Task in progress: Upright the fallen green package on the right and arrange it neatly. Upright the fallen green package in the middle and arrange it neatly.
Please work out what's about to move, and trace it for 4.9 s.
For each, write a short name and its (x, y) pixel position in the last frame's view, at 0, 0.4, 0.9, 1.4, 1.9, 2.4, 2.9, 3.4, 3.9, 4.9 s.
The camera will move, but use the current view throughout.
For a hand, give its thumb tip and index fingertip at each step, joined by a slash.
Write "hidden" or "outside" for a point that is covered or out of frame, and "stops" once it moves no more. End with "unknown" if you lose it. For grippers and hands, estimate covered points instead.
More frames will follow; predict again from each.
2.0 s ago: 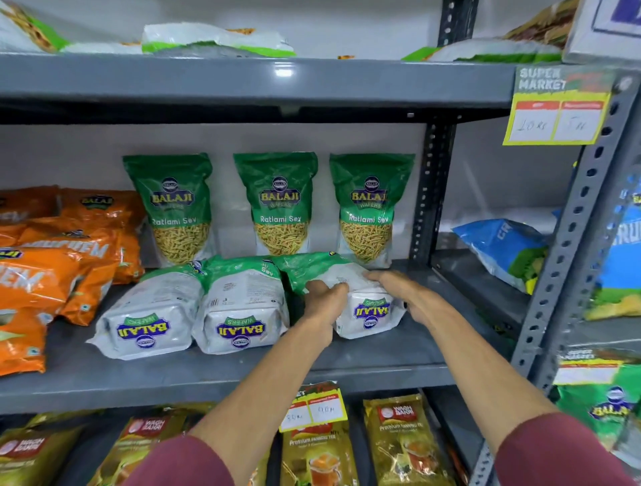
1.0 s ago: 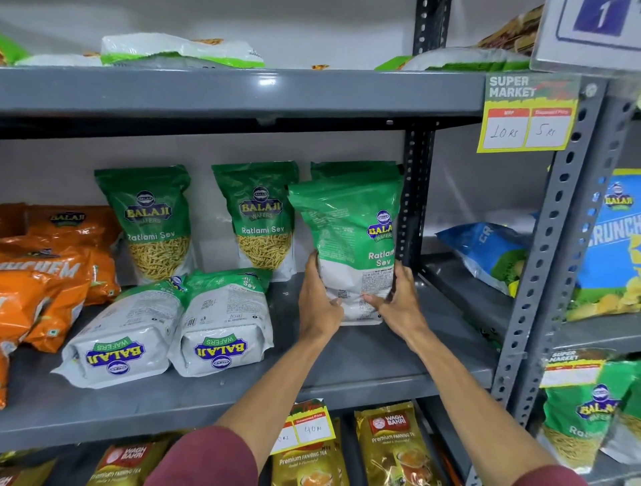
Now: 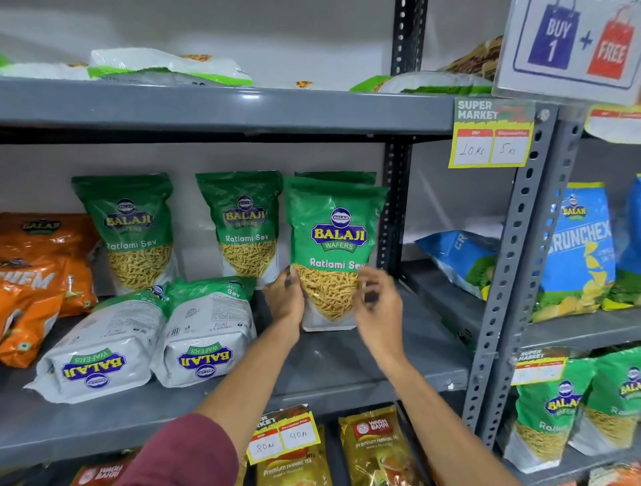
green Balaji Ratlami Sev package: (333, 253) (341, 254) (368, 264) stops
green Balaji Ratlami Sev package: (205, 329) (205, 329) (205, 329) (205, 329) (218, 322) (230, 265) (243, 258) (232, 262) (222, 255) (250, 266)
left hand: (294, 269)/(297, 271) (300, 287)/(311, 293) (324, 306)/(325, 297) (224, 275)/(225, 263) (209, 315)/(193, 316) (226, 311)/(200, 270) (231, 312)/(218, 269) (231, 284)/(210, 281) (185, 272)/(194, 283) (196, 299)/(217, 304)
right hand: (354, 291)/(361, 267) (369, 281)/(358, 278) (399, 296)/(383, 295) (311, 290)/(300, 275) (229, 318)/(234, 323) (246, 320)/(259, 285) (253, 313)/(272, 278) (207, 343)/(216, 306) (263, 288)/(280, 271) (284, 314)/(284, 304)

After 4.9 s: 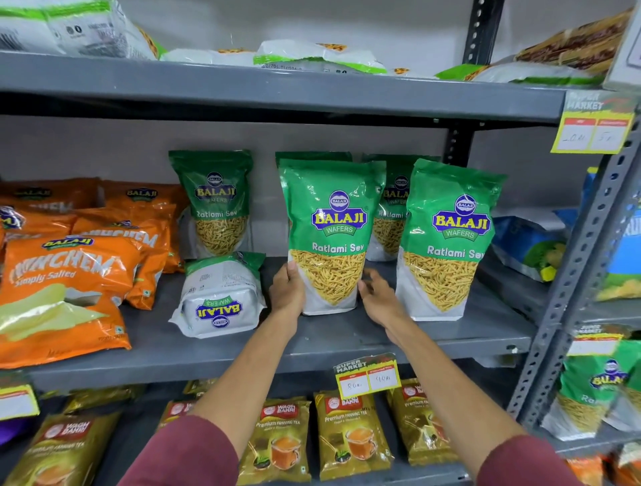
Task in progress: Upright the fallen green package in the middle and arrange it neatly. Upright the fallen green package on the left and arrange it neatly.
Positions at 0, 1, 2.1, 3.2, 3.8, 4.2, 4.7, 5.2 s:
green Balaji Ratlami Sev package: (220, 295) (217, 294) (224, 230) (212, 229) (221, 228) (216, 232) (206, 245) (194, 249)
left hand: (288, 263)/(300, 269) (202, 278)/(200, 285) (212, 272)/(187, 238) (174, 251)/(187, 251) (185, 261)/(193, 248) (188, 261)/(191, 249) (172, 282)/(178, 265) (176, 257)/(142, 232)
right hand: (361, 281)/(358, 273) (237, 267)/(252, 285) (237, 284)/(257, 252) (226, 259)/(247, 240) (231, 264)/(249, 252) (227, 271)/(248, 257) (215, 294)/(244, 277) (259, 278)/(280, 254)

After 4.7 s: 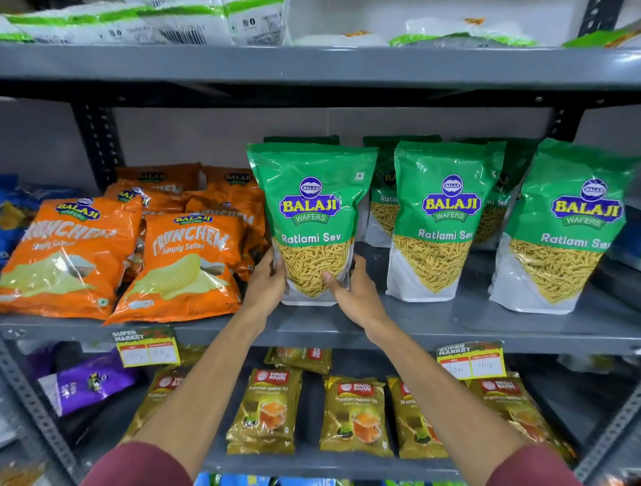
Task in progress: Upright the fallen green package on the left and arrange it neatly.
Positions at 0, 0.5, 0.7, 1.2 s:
left hand: (281, 259)/(283, 243) (303, 233)/(273, 210) (390, 235)/(378, 204) (417, 260)/(391, 240)
right hand: (322, 271)/(343, 257) (372, 257)/(390, 235) (449, 237)/(470, 224) (467, 250)/(454, 252)

